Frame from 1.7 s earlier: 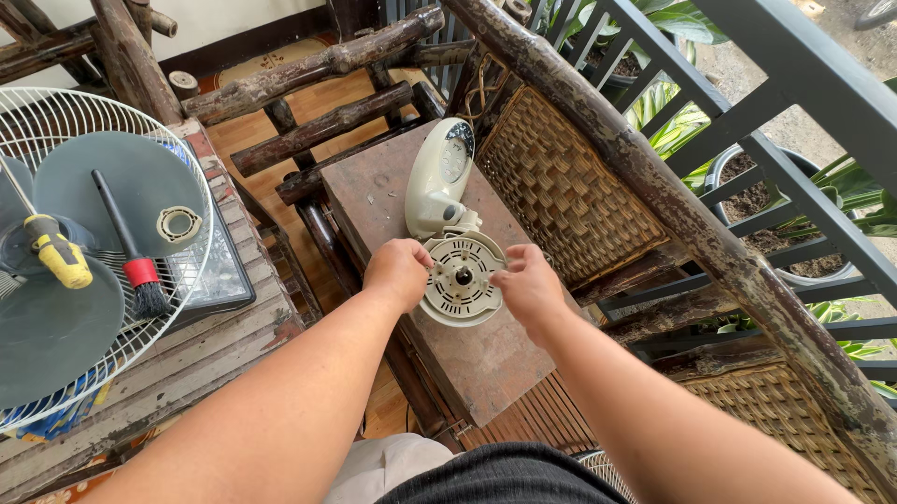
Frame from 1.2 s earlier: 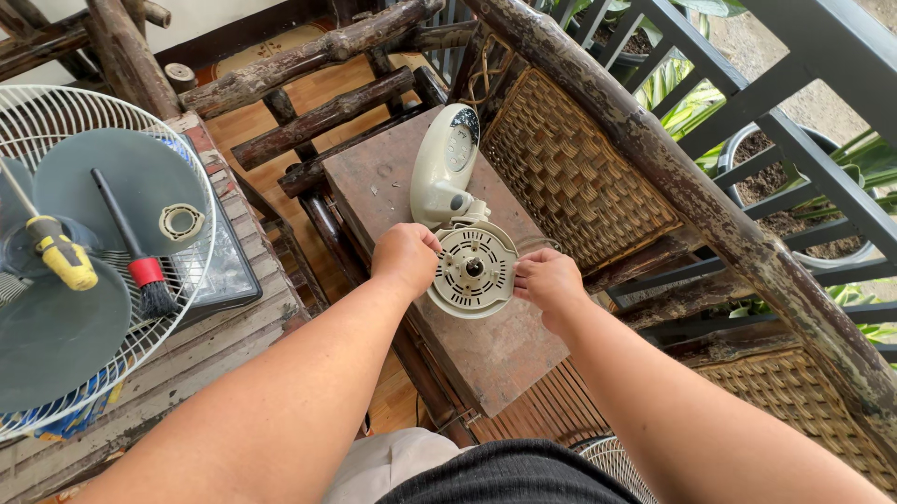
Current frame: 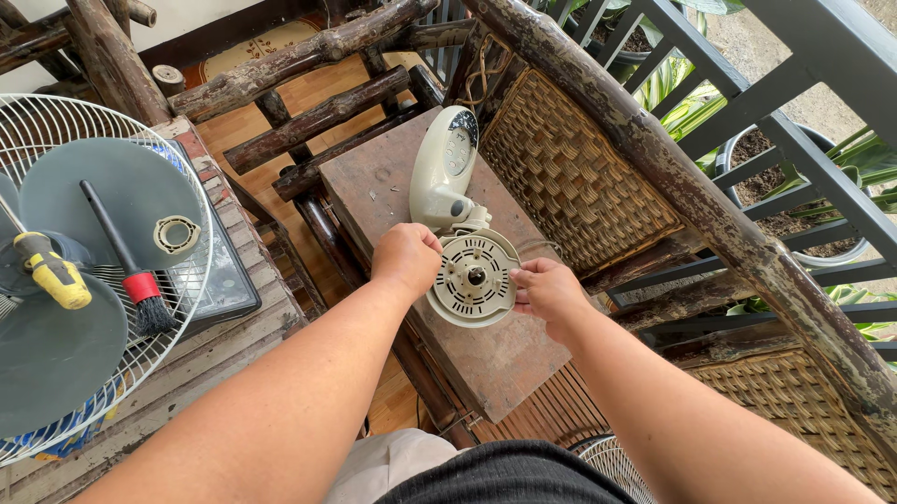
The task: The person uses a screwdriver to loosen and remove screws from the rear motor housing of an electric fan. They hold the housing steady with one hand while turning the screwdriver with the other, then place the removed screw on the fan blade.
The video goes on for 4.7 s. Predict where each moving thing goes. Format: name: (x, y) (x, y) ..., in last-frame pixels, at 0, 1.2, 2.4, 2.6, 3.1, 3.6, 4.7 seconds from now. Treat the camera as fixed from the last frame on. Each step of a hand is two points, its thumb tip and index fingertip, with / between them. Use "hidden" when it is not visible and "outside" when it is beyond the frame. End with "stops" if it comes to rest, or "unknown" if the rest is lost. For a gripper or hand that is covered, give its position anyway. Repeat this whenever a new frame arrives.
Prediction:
left hand: (428, 257)/(437, 257) (431, 268)/(434, 263) (473, 297)/(475, 295) (477, 299)/(476, 299) (454, 306)/(460, 297) (453, 307)/(458, 303) (453, 311)/(456, 310)
right hand: (513, 269)/(510, 274) (510, 281)/(512, 273) (481, 295)/(485, 300) (479, 296)/(483, 301) (479, 290)/(485, 296) (477, 291)/(482, 297) (480, 291)/(493, 301)

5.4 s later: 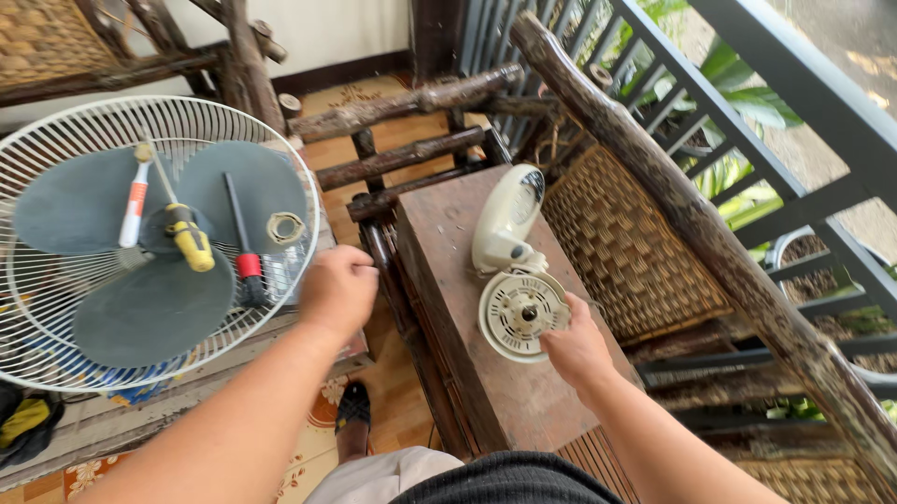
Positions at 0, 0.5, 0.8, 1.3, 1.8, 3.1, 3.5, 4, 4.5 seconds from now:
yellow and black screwdriver: (182, 221) (164, 217) (225, 179) (510, 289) (542, 330) (724, 381) (706, 420) (613, 341) (568, 384)
round cream slotted motor cover: (527, 312) (536, 309) (549, 311) (543, 307) (543, 307) (529, 297) (530, 300) (534, 305) (521, 318)
left hand: (368, 267)/(366, 262) (209, 243)/(158, 224) (269, 194)/(269, 191) (509, 338)/(512, 296) (531, 378)/(524, 319) (450, 357)/(511, 314) (450, 352)/(513, 316) (469, 322)/(496, 303) (484, 295)/(495, 286)
right hand: (547, 340)/(570, 293) (537, 338)/(564, 299) (535, 345)/(570, 316) (514, 335)/(542, 315) (521, 339)/(513, 335) (733, 411)/(753, 400) (760, 396)/(805, 413) (595, 334)/(599, 333) (546, 331)/(554, 326)

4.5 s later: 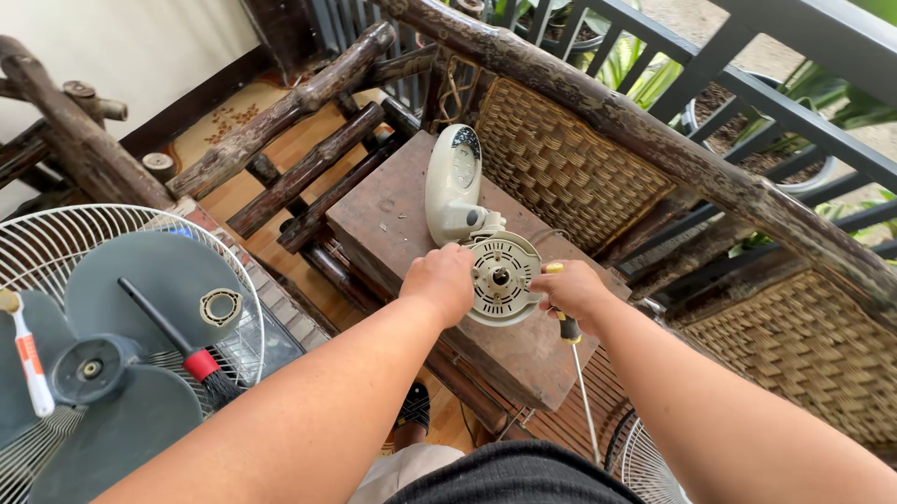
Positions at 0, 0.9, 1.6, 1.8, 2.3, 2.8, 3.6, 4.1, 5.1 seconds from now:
yellow and black screwdriver: (569, 326) (561, 316) (563, 319) (550, 265) (546, 315) (527, 290) (526, 293) (529, 293) (554, 323)
round cream slotted motor cover: (499, 277) (480, 288) (485, 287) (486, 287) (490, 282) (500, 277) (501, 281) (504, 275) (489, 269)
left hand: (460, 279)/(466, 266) (447, 276)/(444, 277) (449, 291)/(447, 287) (448, 290)/(447, 285) (453, 287)/(453, 282) (466, 289)/(465, 284) (459, 287)/(455, 281) (459, 279)/(460, 271) (439, 278)/(435, 271)
right hand: (529, 284)/(534, 276) (525, 266)/(527, 278) (525, 264)/(532, 274) (527, 260)/(540, 257) (493, 305)/(506, 305) (503, 293)/(520, 287) (503, 291)/(516, 295) (512, 290)/(520, 287) (519, 265)/(528, 275)

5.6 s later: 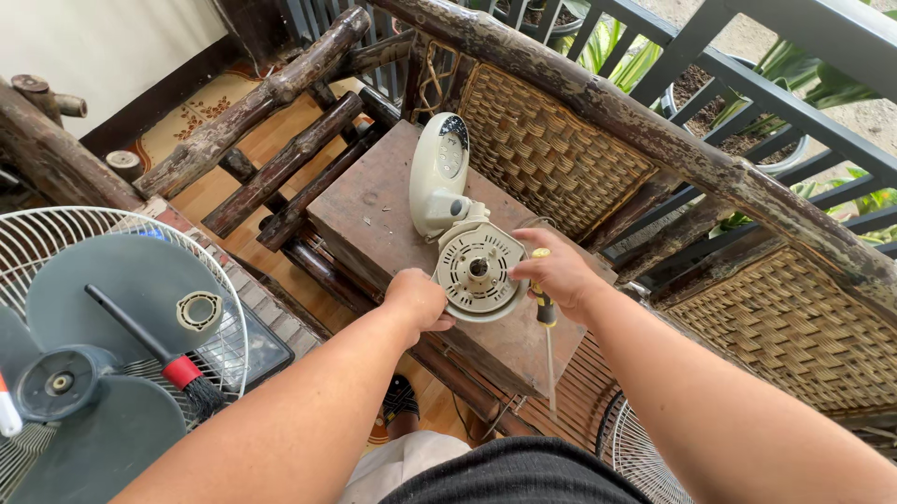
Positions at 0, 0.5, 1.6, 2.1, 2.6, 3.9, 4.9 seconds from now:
yellow and black screwdriver: (545, 311) (545, 320) (549, 331) (554, 330) (556, 330) (541, 325) hidden
round cream slotted motor cover: (479, 269) (474, 270) (481, 274) (477, 275) (481, 275) (513, 254) (544, 302)
left hand: (444, 295)/(454, 296) (464, 316)/(470, 304) (462, 315)/(468, 312) (457, 297)/(446, 292) (460, 292)/(448, 290) (491, 268)/(480, 261) (525, 340)/(544, 321)
right hand: (511, 272)/(511, 240) (503, 275)/(507, 272) (510, 286)/(517, 283) (507, 286)/(516, 283) (516, 284)/(527, 273) (554, 257)/(538, 266) (548, 278)/(526, 276)

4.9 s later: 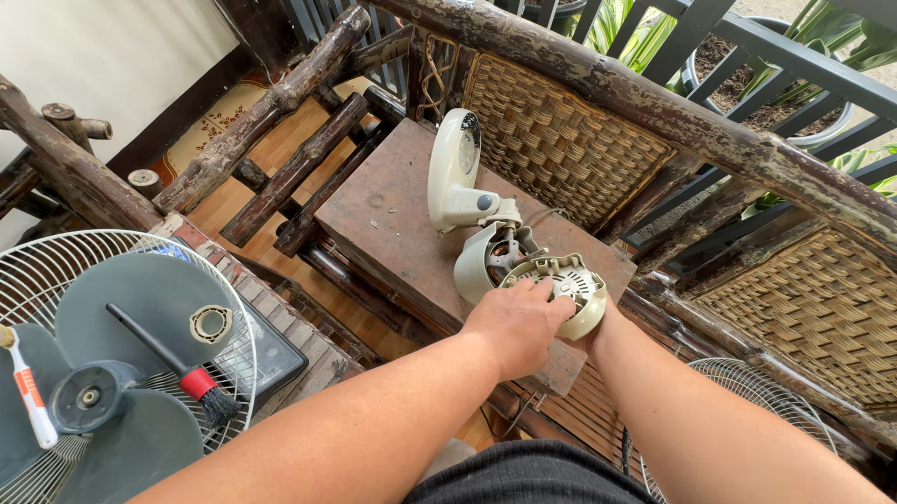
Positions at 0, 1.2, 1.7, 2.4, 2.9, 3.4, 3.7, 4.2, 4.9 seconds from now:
yellow and black screwdriver: hidden (548, 337) (555, 341) (558, 333) (559, 330) (559, 329) (559, 327) (560, 327) (567, 328)
round cream slotted motor cover: (558, 294) (494, 254) (491, 258) (489, 261) (491, 263) (492, 262) (492, 262) (492, 265) (496, 271)
left hand: (540, 335)/(559, 315) (470, 267)/(474, 253) (466, 273)/(464, 248) (464, 277)/(458, 263) (467, 282)/(458, 268) (460, 268)/(456, 275) (461, 268)/(454, 272) (458, 269)/(454, 275) (458, 253)/(452, 268)
right hand: (562, 269)/(538, 268) (531, 283)/(525, 278) (533, 290)/(521, 279) (527, 272)/(528, 270) (524, 274)/(532, 273) (525, 274)/(534, 272) (526, 273)/(535, 270) (525, 267)/(526, 276) (515, 270)/(528, 283)

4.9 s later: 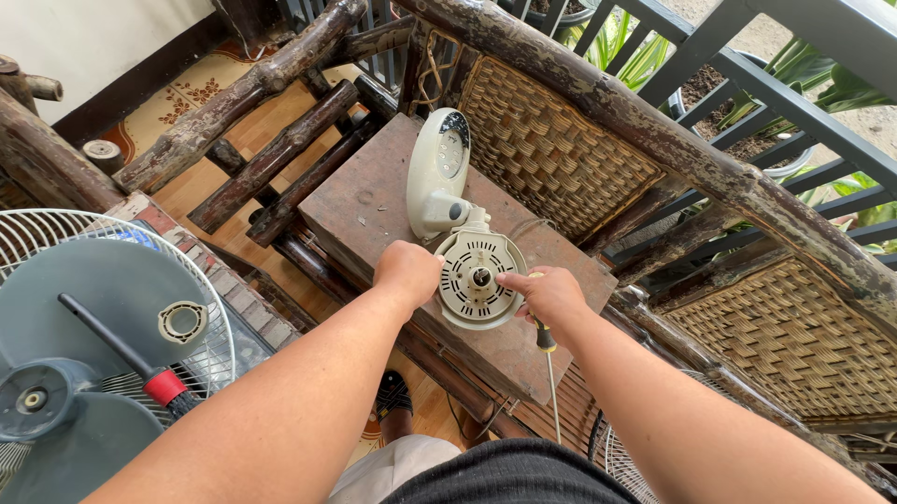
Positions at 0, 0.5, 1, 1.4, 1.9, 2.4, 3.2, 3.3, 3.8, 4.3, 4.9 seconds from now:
yellow and black screwdriver: (545, 339) (546, 337) (542, 337) (545, 342) (549, 339) (548, 337) (541, 309) (541, 302) (538, 299) (527, 298) (518, 316)
round cream slotted motor cover: (479, 277) (478, 277) (474, 278) (481, 289) (478, 281) (472, 278) (462, 276) stops
cream electric fan body: (437, 179) (437, 179) (437, 179) (438, 170) (439, 169) (447, 167) (451, 166) (452, 166) (455, 166) stops
left hand: (442, 257)/(434, 271) (441, 255)/(443, 260) (436, 257)/(443, 259) (443, 273)/(449, 256) (445, 260)/(449, 260) (450, 235)/(433, 257) (452, 234)/(445, 234) (452, 236)/(446, 235) (448, 237)/(441, 239) (451, 233)/(447, 233) (454, 233)/(449, 235)
right hand: (499, 277)/(510, 291) (497, 277)/(512, 279) (493, 279)/(519, 271) (502, 288)/(521, 278) (500, 283)/(514, 279) (491, 281)/(519, 272) (489, 249)/(493, 246) (486, 248)/(486, 247) (483, 251)/(488, 248) (485, 254)/(485, 248) (484, 265)/(493, 266)

